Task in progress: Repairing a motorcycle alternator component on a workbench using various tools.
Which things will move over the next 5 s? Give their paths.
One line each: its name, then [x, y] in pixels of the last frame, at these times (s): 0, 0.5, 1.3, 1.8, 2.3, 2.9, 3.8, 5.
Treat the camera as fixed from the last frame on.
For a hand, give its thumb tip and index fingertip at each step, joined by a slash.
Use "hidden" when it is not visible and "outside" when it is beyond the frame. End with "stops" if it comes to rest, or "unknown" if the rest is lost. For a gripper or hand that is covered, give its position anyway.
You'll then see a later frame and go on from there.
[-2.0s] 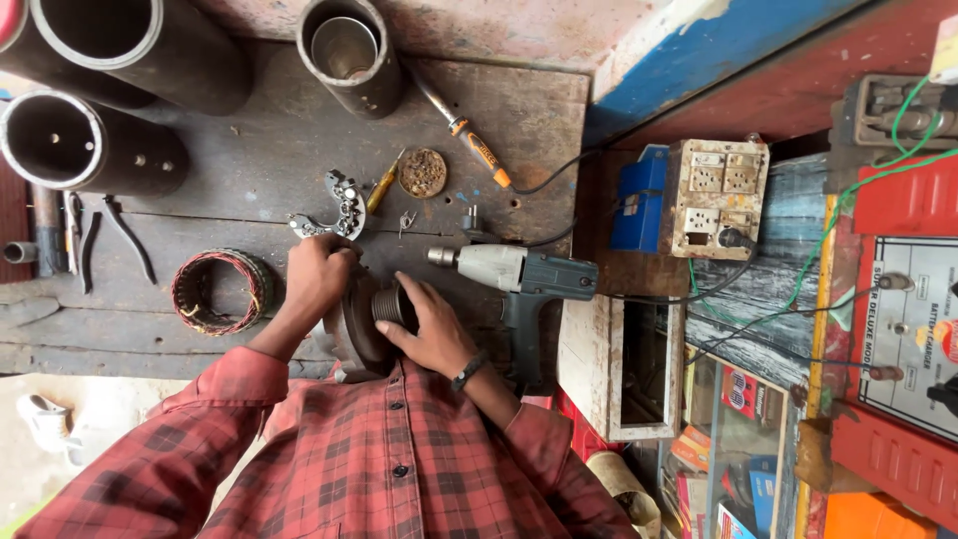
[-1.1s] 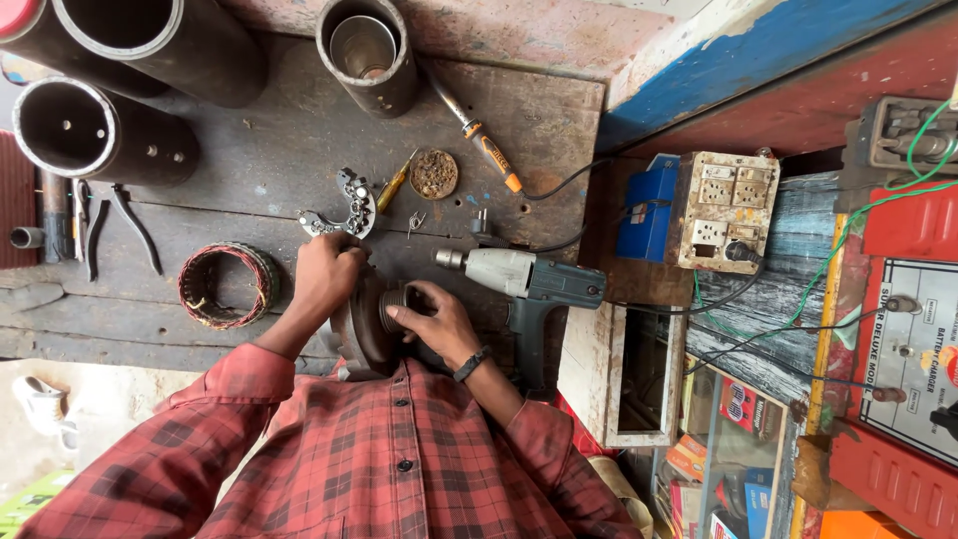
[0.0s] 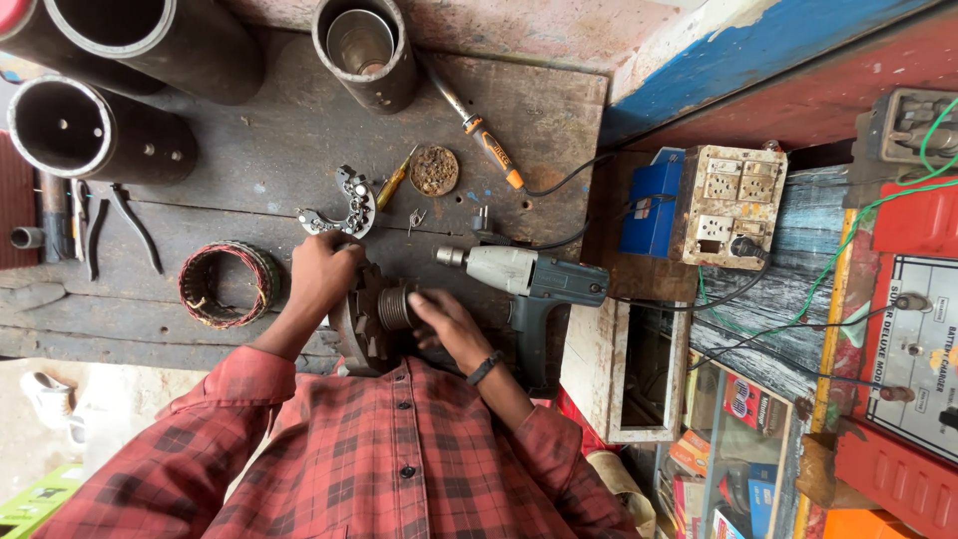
alternator housing with rotor and pulley: [365, 317] [360, 325] [343, 332] [340, 338] [352, 336] [335, 338] [312, 354] [315, 353]
left hand: [355, 248]/[352, 243] [334, 264]/[330, 258] [285, 292]/[294, 284] [278, 313]/[284, 300] [286, 331]/[297, 320] [272, 334]/[277, 322] [261, 337]/[280, 346] [255, 331]/[272, 348]
right hand: [412, 306]/[416, 296] [411, 331]/[387, 341] [394, 347]/[408, 309] [398, 332]/[402, 299] [423, 318]/[432, 321] [399, 324]/[426, 342] [365, 385]/[366, 350] [392, 352]/[366, 291]

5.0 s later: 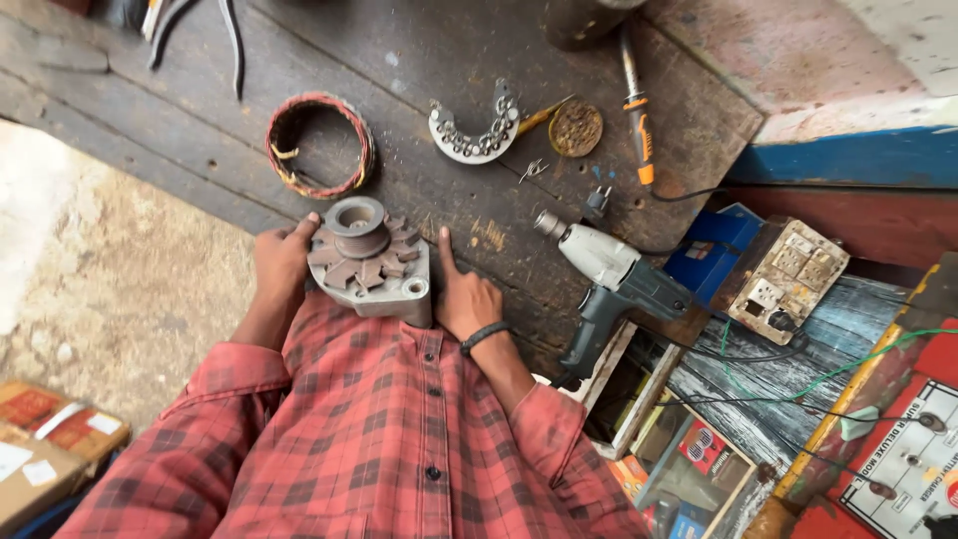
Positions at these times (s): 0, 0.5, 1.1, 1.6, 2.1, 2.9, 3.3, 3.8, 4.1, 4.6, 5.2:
alternator housing with rotor and pulley: [368, 264] [369, 256] [400, 272] [468, 261] [485, 250] [476, 281] [391, 188] outside outside outside outside
left hand: [313, 215]/[317, 238] [321, 216]/[345, 231] [381, 244]/[379, 246] [469, 248]/[456, 206] [420, 249]/[421, 218] [450, 236]/[420, 203] [251, 208]/[218, 97] outside outside outside [147, 158]/[153, 148]
right hand: [445, 295]/[450, 226] [435, 290]/[430, 293] [450, 280]/[428, 275] [486, 301]/[447, 284] [512, 293]/[480, 291] [524, 301]/[486, 313] [500, 205]/[433, 224] outside outside outside/[314, 35] [321, 204]/[339, 211]

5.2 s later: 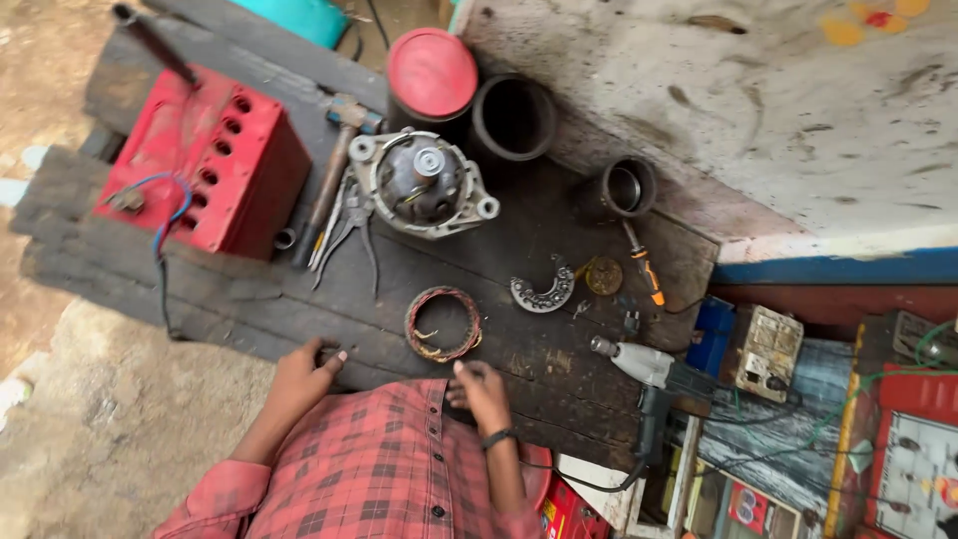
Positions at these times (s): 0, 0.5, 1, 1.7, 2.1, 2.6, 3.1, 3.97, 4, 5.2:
copper stator coil ring: [443, 323] [444, 329] [465, 293] stops
orange and grey soldering iron: [641, 258] [641, 258] [641, 258] [641, 258] [641, 258] [641, 258] [641, 258] [641, 252] [642, 249] [654, 392]
left hand: [339, 356]/[331, 345] [290, 421]/[283, 410] [290, 422]/[283, 414] [310, 361]/[295, 382] [317, 361]/[288, 354] [324, 355]/[261, 369] [325, 355]/[261, 369] [402, 351]/[334, 311] [414, 355]/[351, 306] [655, 414]/[660, 409]
right hand: [459, 365]/[462, 365] [456, 352]/[450, 357] [471, 316]/[466, 320] [474, 309]/[453, 325] [472, 311]/[452, 326] [473, 310]/[453, 325] [472, 311]/[459, 319] [650, 282]/[676, 264] [649, 281]/[674, 261] [712, 459]/[699, 436]

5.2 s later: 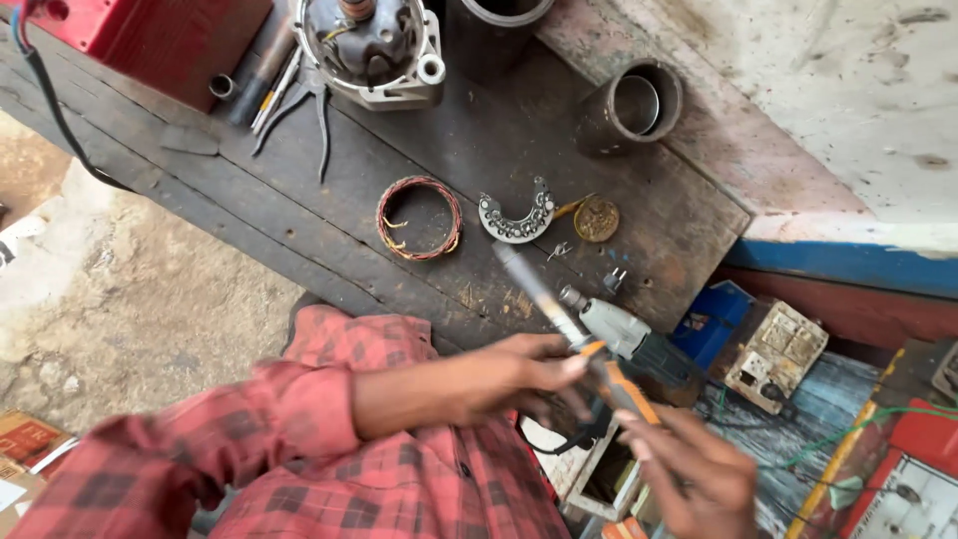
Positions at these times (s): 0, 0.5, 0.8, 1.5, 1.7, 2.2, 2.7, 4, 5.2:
orange and grey soldering iron: [593, 350] [559, 322] [538, 323] [563, 285] [581, 278] [584, 281] [566, 293] [544, 278] [552, 280]
left hand: [577, 371]/[592, 372] [569, 338]/[560, 345] [549, 334]/[542, 341] [433, 304]/[426, 291] [464, 264]/[450, 248] [458, 250]/[455, 238] [462, 258]/[460, 239] [377, 339]/[378, 321] [372, 340]/[373, 323]
right hand: [639, 445]/[629, 413] [553, 439]/[567, 407] [574, 360]/[572, 335] [610, 306]/[603, 288] [633, 314]/[621, 286] [642, 321]/[623, 290] [625, 330]/[606, 303] [595, 306]/[586, 282] [605, 309]/[594, 283]

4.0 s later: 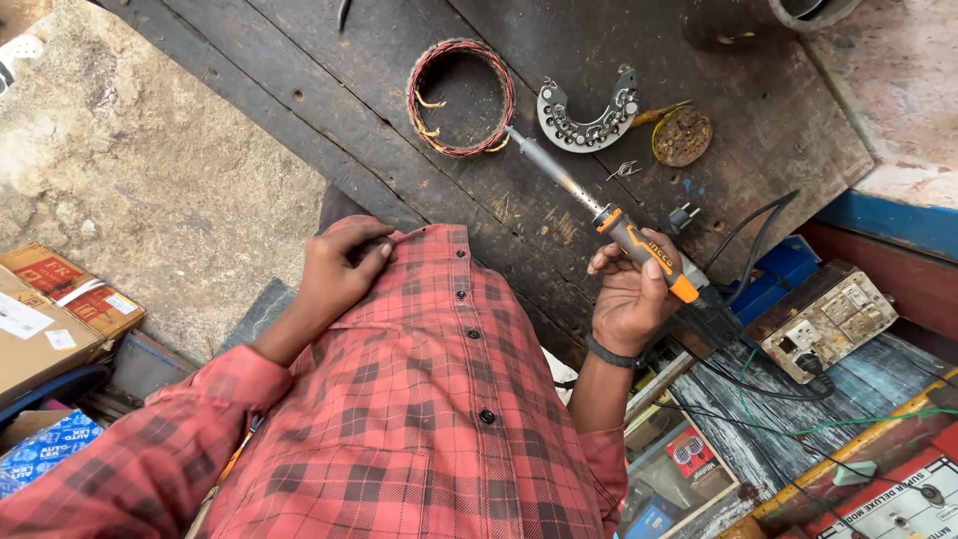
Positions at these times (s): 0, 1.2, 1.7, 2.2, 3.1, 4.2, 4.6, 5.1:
orange and grey soldering iron: [609, 219] [618, 222] [608, 217] [606, 215] [609, 214] [610, 211] [624, 208] [633, 223]
right hand: [656, 263]/[649, 231] [667, 269]/[658, 234] [657, 262]/[646, 228] [655, 259]/[648, 227] [661, 256]/[651, 223] [665, 252]/[655, 219] [669, 251]/[662, 218] [686, 273]/[676, 235]

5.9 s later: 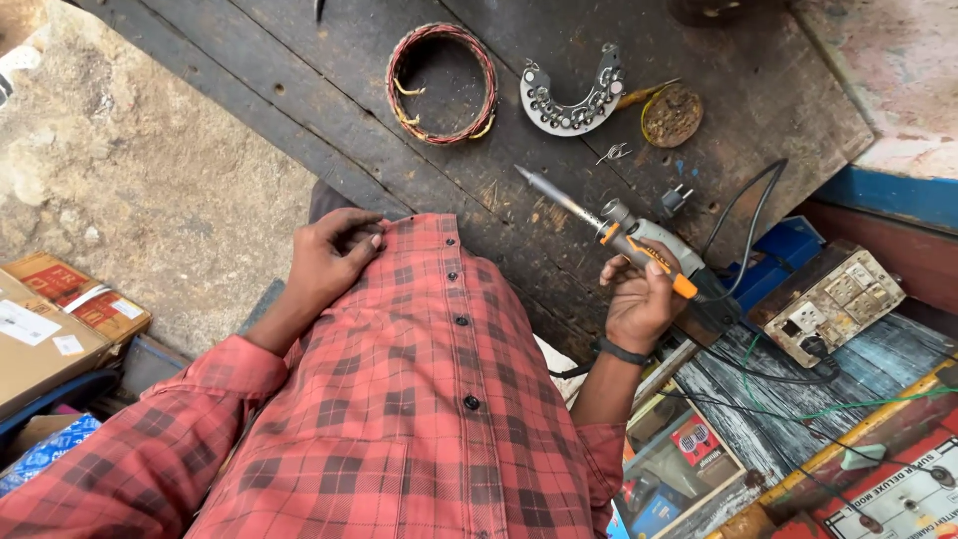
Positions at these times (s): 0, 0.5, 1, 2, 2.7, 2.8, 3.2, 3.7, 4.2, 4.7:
orange and grey soldering iron: [611, 234] [603, 222] [603, 199] [598, 187] [601, 188] [603, 188] [622, 188] [601, 188] stops
right hand: [657, 267]/[645, 242] [659, 264]/[648, 231] [658, 237]/[647, 205] [656, 227]/[645, 195] [661, 225]/[648, 193] [664, 223]/[650, 193] [676, 229]/[664, 197] [658, 224]/[642, 194] [658, 233]/[644, 201] [658, 234]/[646, 202]

